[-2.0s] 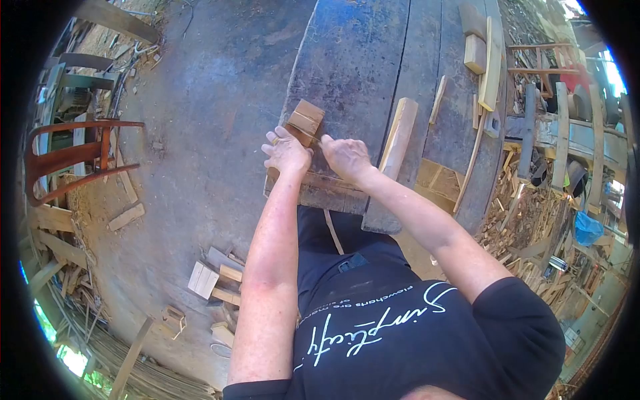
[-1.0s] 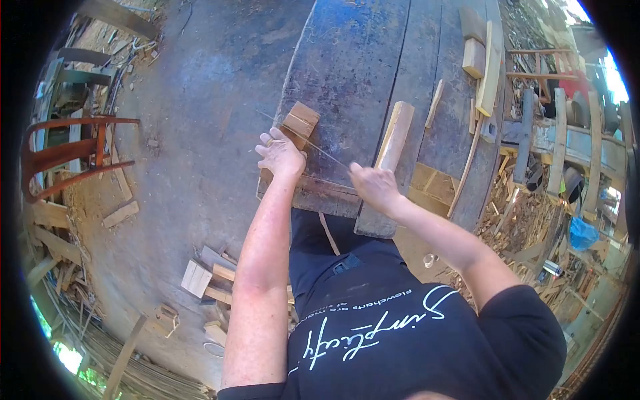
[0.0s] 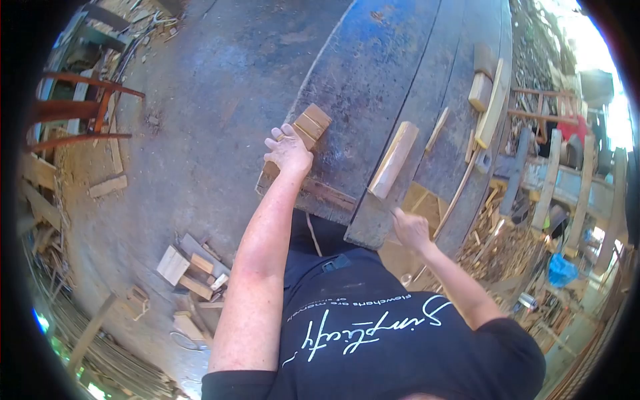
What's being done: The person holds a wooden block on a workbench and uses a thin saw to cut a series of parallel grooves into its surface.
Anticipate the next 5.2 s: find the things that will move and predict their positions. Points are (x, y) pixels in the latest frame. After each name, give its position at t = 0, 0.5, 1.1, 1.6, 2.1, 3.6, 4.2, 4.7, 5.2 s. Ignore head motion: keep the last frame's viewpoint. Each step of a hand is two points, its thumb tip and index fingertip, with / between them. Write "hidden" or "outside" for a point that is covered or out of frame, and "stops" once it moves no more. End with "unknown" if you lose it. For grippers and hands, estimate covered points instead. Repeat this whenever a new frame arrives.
grooved wooden block: (306, 130) (307, 129) (309, 129) (308, 130) (308, 129) (308, 129) (308, 128) (299, 142) (303, 137)
thin saw blade: (325, 145) (326, 139) (326, 138) (326, 139) (322, 134) (300, 116) (349, 156) (336, 154) (321, 152)
left hand: (307, 155)/(282, 129) (309, 148)/(284, 122) (300, 143)/(290, 129) (298, 142)/(289, 128) (298, 141)/(289, 128) (298, 142)/(289, 128) (301, 144)/(288, 126) (306, 171)/(277, 142) (300, 167)/(273, 147)
right hand: (394, 218)/(397, 217) (347, 161)/(354, 163) (353, 163)/(359, 165) (358, 170)/(364, 173) (346, 158)/(352, 161) (329, 142)/(336, 144) (383, 190)/(387, 191) (323, 164)/(325, 158) (267, 106)/(263, 104)

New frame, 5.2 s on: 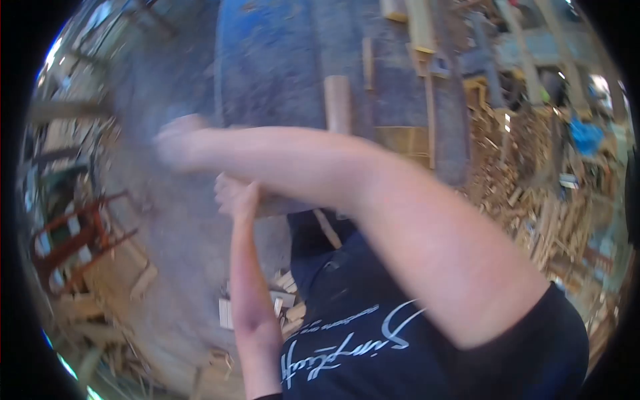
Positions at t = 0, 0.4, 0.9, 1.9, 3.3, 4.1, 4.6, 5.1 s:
grooved wooden block: (237, 156) (241, 150) (240, 150) (269, 140) (238, 147) stops
thin saw blade: (256, 159) (242, 166) (233, 161) (238, 142) (236, 159) (253, 161) (231, 158) (216, 156)
left hand: (255, 181)/(225, 178) (256, 178)/(222, 172) (255, 178)/(224, 172) (275, 166)/(248, 161) (250, 172)/(221, 169) stops
right hand: (177, 158)/(176, 157) (271, 173)/(278, 169) (276, 170)/(276, 167) (283, 163)/(286, 157) (288, 171)/(290, 169) (305, 170)/(308, 169) (278, 166)/(286, 166) (265, 164)/(270, 163)

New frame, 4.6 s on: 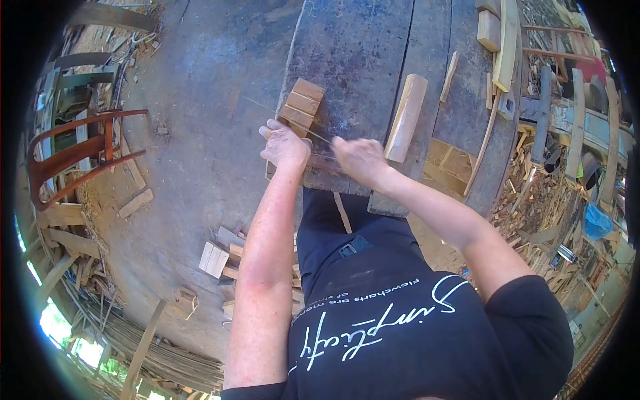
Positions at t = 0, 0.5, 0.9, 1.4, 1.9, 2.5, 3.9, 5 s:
thin saw blade: (290, 121) (276, 113) (278, 114) (272, 112) (285, 119) (334, 126) (310, 120) (365, 123)
right hand: (338, 148)/(345, 150) (325, 140)/(330, 141) (330, 144)/(335, 144) (324, 138)/(326, 138) (342, 148)/(343, 148) (369, 155)/(379, 157) (338, 139)/(346, 139) (409, 166)/(415, 164)

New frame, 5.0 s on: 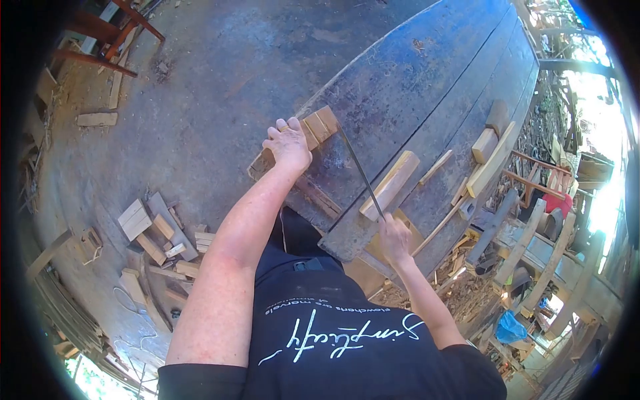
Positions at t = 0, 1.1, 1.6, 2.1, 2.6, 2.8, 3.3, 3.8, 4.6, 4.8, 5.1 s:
thin saw blade: (360, 170) (324, 125) (334, 140) (339, 147) (334, 139) (320, 117) (321, 119) (329, 131) (319, 141) (319, 142) (300, 113)
right hand: (379, 220)/(383, 221) (342, 156)/(347, 158) (353, 176)/(358, 180) (353, 177)/(357, 178) (351, 173)/(356, 175) (338, 151)/(343, 154) (341, 156)/(346, 160) (347, 166)/(352, 169) (342, 178)/(344, 179) (340, 179)/(345, 183) (324, 152)/(330, 159)

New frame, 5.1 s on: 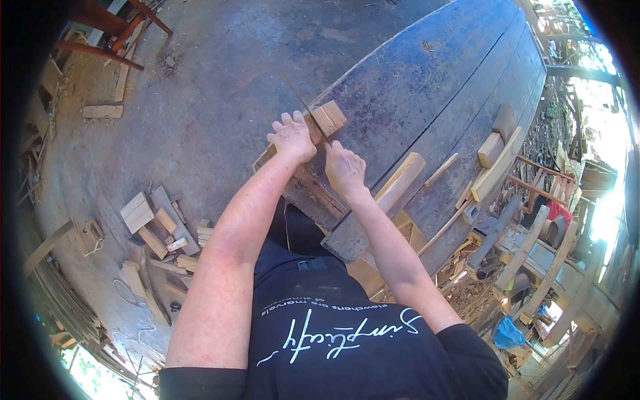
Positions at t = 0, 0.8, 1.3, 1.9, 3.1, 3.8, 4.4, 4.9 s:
grooved wooden block: (317, 124) (316, 120) (315, 118) (325, 135) (326, 134) (327, 136) (322, 135) (310, 134)
thin saw blade: (308, 111) (312, 115) (301, 99) (318, 112) (334, 145) (328, 137) (354, 213) (319, 142)
left hand: (304, 148)/(295, 119) (306, 149)/(293, 118) (302, 146)/(292, 115) (308, 159)/(304, 126) (313, 157)/(304, 124) (316, 157)/(305, 127) (313, 154)/(304, 126) (304, 161)/(288, 127)
right hand: (331, 151)/(337, 158) (330, 148)/(337, 157) (327, 139)/(335, 150) (331, 154)/(338, 163) (348, 185)/(352, 194) (341, 176)/(345, 183) (369, 254)/(370, 255) (337, 194)/(342, 197)

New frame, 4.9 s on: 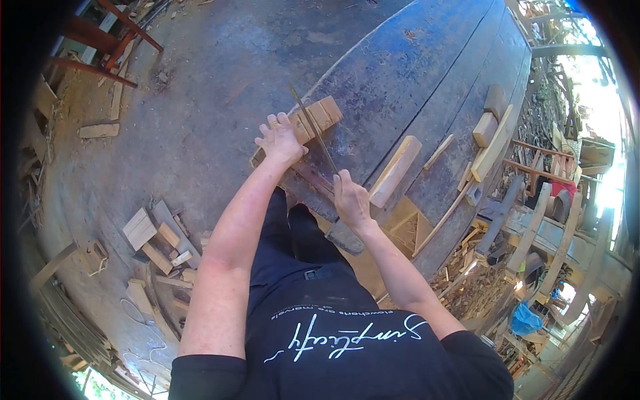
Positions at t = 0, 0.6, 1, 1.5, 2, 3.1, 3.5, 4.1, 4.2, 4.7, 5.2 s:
thin saw blade: (313, 128) (300, 114) (299, 117) (300, 113) (306, 127) (296, 107) (295, 108) (307, 128) (298, 111) (295, 104) (359, 196)
left hand: (300, 151)/(282, 119) (295, 144)/(284, 119) (293, 141)/(281, 116) (295, 136)/(280, 111) (295, 136)/(280, 111) (294, 134)/(279, 110) (293, 134)/(279, 111) (295, 135)/(279, 113) (296, 134)/(279, 111) (295, 134)/(280, 113) (296, 142)/(282, 115)
right hand: (336, 178)/(341, 181) (319, 153)/(325, 159) (314, 146)/(319, 152) (317, 152)/(323, 159) (319, 157)/(324, 167) (312, 142)/(318, 150) (312, 142)/(318, 149) (321, 159)/(327, 167) (314, 143)/(320, 152) (311, 139)/(317, 146) (375, 242)/(378, 245)

